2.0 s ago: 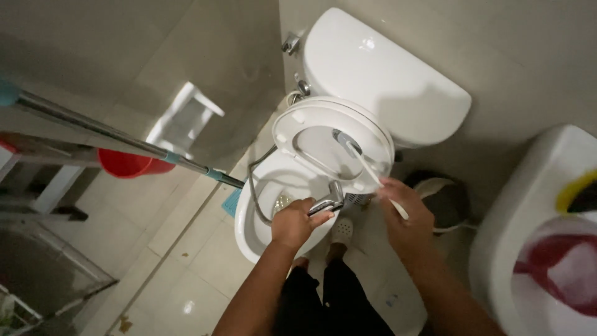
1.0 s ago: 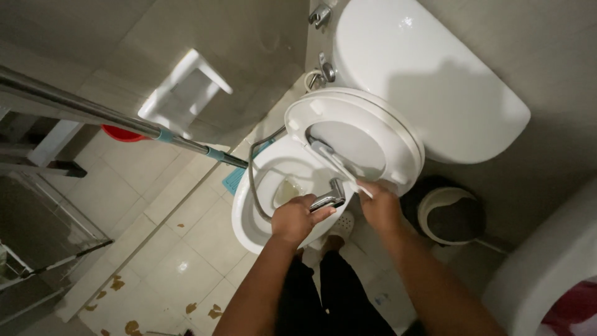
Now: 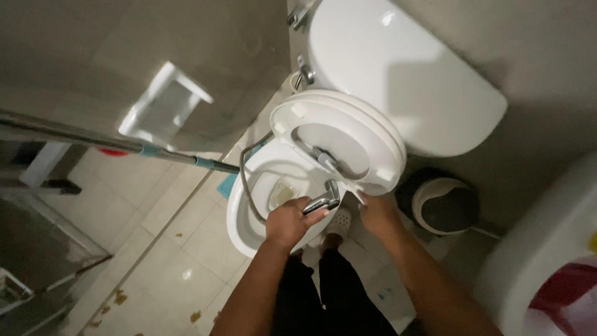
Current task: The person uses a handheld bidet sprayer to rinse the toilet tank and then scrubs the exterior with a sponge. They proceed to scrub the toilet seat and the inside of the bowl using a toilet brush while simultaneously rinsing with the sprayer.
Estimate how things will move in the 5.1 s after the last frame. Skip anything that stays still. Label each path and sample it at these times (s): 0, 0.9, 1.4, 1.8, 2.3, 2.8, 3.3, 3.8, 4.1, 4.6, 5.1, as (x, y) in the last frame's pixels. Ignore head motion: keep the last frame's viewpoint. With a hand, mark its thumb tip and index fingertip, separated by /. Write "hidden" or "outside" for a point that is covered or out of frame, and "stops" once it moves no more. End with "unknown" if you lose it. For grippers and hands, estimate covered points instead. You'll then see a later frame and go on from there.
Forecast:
chrome handheld bidet sprayer: (325, 199) (325, 198) (323, 197) (323, 198) (324, 195) (342, 193) (341, 192) (339, 198) (340, 199) (333, 206) (308, 212)
white toilet brush with grey head: (342, 178) (344, 179) (323, 158) (351, 181) (343, 182) (345, 174) (373, 185) (369, 170) (359, 170) (370, 171) (373, 180)
left hand: (327, 212)/(310, 202) (329, 208)/(307, 209) (327, 209)/(307, 207) (328, 209)/(307, 210) (331, 206)/(309, 208) (350, 203)/(324, 202) (346, 208)/(322, 204) (343, 214)/(324, 203) (342, 218)/(322, 209) (337, 221)/(316, 216) (314, 225)/(292, 223)
right hand: (360, 205)/(357, 190) (363, 203)/(357, 188) (341, 188)/(337, 173) (369, 205)/(364, 194) (359, 199)/(354, 185) (367, 208)/(362, 192) (385, 201)/(387, 187) (391, 185)/(390, 175) (374, 184)/(375, 176) (391, 187)/(392, 177) (393, 200)/(393, 189)

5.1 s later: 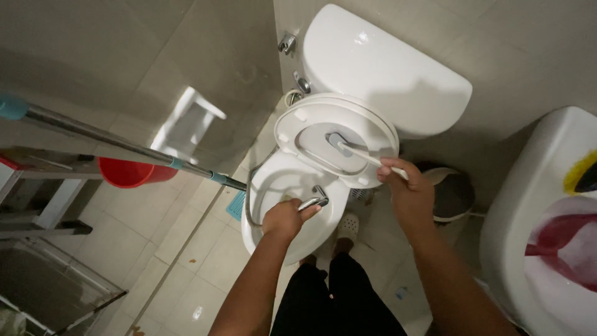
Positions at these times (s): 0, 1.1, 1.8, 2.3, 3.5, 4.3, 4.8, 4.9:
chrome handheld bidet sprayer: (314, 200) (285, 267) (264, 328) (220, 316) (204, 314) (211, 242) (301, 136) (339, 118)
white toilet brush with grey head: (366, 157) (345, 265) (324, 329) (275, 322) (241, 332) (275, 297) (322, 258) (338, 247)
left hand: (321, 208)/(301, 212) (290, 280)/(273, 274) outside/(251, 331) (224, 332)/(207, 320) (203, 333)/(192, 318) (198, 263)/(195, 234) (268, 153)/(278, 131) (294, 141)/(316, 114)
right hand: (384, 170)/(383, 163) (378, 288)/(364, 282) outside outside outside outside/(288, 325) (352, 308)/(348, 281) (371, 303)/(364, 273)

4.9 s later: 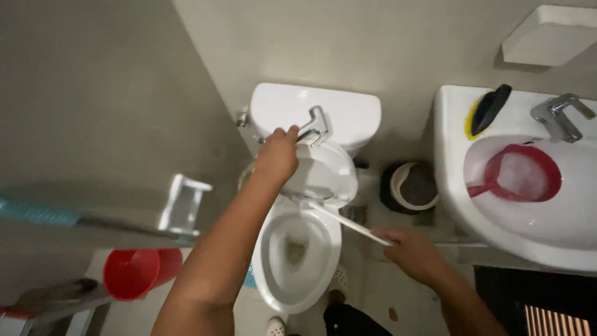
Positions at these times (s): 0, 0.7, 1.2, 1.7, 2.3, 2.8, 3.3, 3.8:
chrome handheld bidet sprayer: (310, 129) (365, 104) (361, 103) (363, 105) (362, 105) (359, 103) (355, 112) (359, 109)
white toilet brush with grey head: (347, 222) (399, 173) (372, 166) hidden hidden hidden hidden hidden
left hand: (287, 153)/(295, 133) (344, 109)/(353, 98) (345, 114)/(354, 100) (345, 117)/(355, 102) (346, 117)/(355, 102) (344, 123)/(351, 97) (302, 144)/(288, 126) (329, 143)/(318, 123)
right hand: (389, 252)/(374, 235) (410, 202)/(409, 189) (378, 181)/(378, 173) (372, 175)/(374, 169) (370, 152)/(379, 141) (368, 113)/(364, 93) (353, 121)/(348, 103) (350, 120)/(353, 108)

